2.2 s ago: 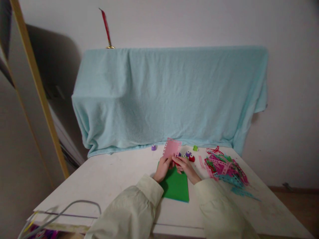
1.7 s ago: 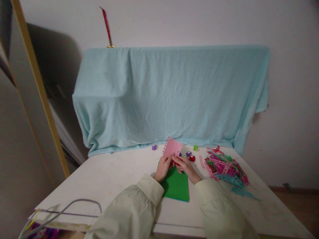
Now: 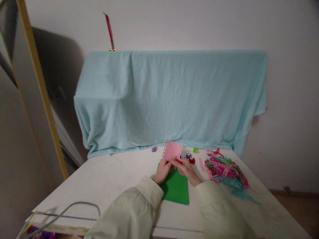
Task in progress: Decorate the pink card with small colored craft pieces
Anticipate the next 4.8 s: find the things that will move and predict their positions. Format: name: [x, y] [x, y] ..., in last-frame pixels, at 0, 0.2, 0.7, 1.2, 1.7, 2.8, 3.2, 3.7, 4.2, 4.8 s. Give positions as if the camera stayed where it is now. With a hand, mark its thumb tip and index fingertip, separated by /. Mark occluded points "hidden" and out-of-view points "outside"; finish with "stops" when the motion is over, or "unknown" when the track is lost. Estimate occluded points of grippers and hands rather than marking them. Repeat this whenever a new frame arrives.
red craft punch: [177, 161] [177, 161] [179, 160] [182, 158] [181, 159] [188, 154] [181, 156] [182, 156] [181, 159] [183, 159]
right hand: [174, 161]/[176, 168] [173, 162]/[174, 166] [174, 160]/[174, 166] [183, 153]/[180, 160] [182, 155]/[178, 158] [192, 150]/[186, 154] [178, 156]/[179, 160] [178, 156]/[179, 159] [176, 160]/[177, 161] [178, 159]/[178, 161]

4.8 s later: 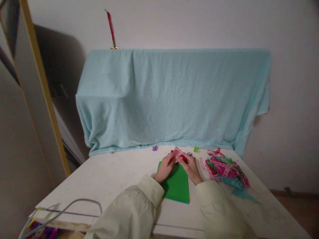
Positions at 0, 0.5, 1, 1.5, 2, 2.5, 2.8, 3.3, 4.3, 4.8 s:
red craft punch: [183, 158] [184, 158] [185, 157] [185, 158] [184, 158] [185, 156] [185, 156] [192, 157] [187, 160] [190, 157]
left hand: [176, 158]/[178, 160] [176, 158]/[179, 159] [178, 159]/[180, 161] [177, 158]/[180, 157] [176, 157]/[179, 156] [176, 156]/[178, 158] [176, 156]/[178, 157] [173, 154]/[175, 160] [175, 156]/[177, 159] [170, 152]/[163, 147]
right hand: [179, 158]/[179, 160] [179, 158]/[179, 160] [180, 157]/[180, 161] [180, 156]/[180, 161] [179, 155]/[181, 162] [181, 155]/[183, 161] [181, 155]/[181, 159] [193, 151]/[191, 154] [184, 154]/[182, 157] [184, 154]/[182, 154]

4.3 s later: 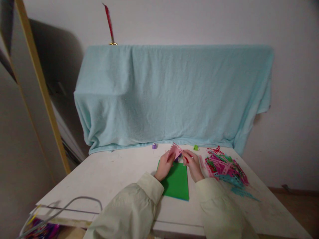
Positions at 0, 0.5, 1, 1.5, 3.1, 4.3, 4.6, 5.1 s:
left hand: [175, 154]/[177, 157] [169, 150]/[163, 145] [179, 156]/[180, 156] [178, 155]/[180, 157] [178, 156]/[179, 157] [177, 157]/[178, 159] [177, 157]/[178, 159] [175, 153]/[178, 157]

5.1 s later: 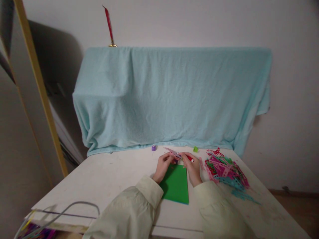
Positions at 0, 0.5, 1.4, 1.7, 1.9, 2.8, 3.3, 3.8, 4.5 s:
pink card with punched border: [172, 153] [172, 153] [180, 145] [177, 147] [175, 147] [177, 148] [177, 149] [177, 148] [168, 145]
left hand: [174, 155]/[178, 159] [173, 154]/[177, 159] [175, 154]/[173, 156] [176, 155]/[176, 156] [172, 154]/[174, 159] [173, 155]/[173, 160] [174, 155]/[174, 161] [174, 155]/[174, 161] [167, 152]/[168, 156]
right hand: [183, 154]/[181, 155] [191, 153]/[189, 155] [183, 154]/[183, 160] [181, 155]/[181, 159] [184, 154]/[183, 153] [188, 152]/[187, 152] [188, 152]/[187, 153] [190, 152]/[188, 156] unknown

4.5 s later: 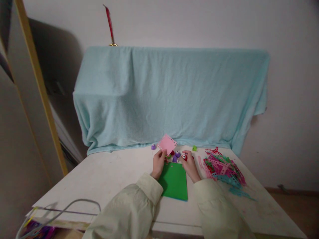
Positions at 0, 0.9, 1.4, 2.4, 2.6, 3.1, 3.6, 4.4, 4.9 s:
pink card with punched border: [167, 144] [166, 147] [169, 146] [168, 146] [167, 147] [168, 147] [171, 148] stops
lime green craft punch: [195, 148] [195, 148] [193, 148] [191, 149] [193, 146] [183, 149] [178, 154] stops

